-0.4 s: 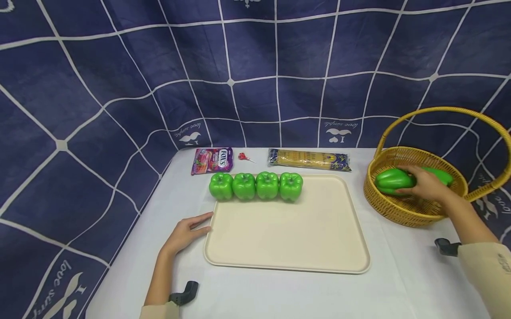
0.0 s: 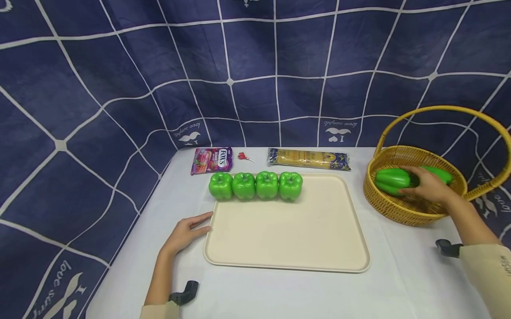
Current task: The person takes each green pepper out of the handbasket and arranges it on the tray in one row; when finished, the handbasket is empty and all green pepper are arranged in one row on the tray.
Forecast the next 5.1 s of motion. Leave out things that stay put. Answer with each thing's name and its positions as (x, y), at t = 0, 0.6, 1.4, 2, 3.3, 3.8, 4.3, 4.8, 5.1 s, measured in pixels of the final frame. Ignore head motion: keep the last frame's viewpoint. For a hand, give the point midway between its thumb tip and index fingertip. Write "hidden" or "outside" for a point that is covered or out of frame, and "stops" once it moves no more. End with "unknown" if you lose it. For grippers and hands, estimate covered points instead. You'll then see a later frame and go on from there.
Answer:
green bell pepper: (395, 182) (401, 175) (343, 180) (331, 193) (316, 188) stops
right hand: (400, 180) (409, 171) (339, 178) (327, 194) (314, 185) (313, 186) (328, 186) (391, 173) (419, 168)

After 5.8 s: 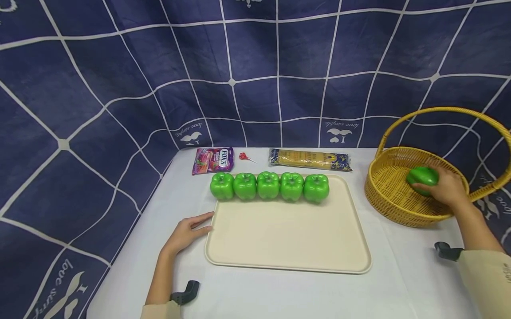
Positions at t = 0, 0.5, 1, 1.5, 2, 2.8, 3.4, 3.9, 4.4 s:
green bell pepper: (423, 180) (409, 182) (404, 184) (403, 179) (378, 180) (351, 186) (342, 188) stops
right hand: (426, 173) (412, 180) (408, 182) (406, 180) (381, 180) (348, 184) (340, 187) stops

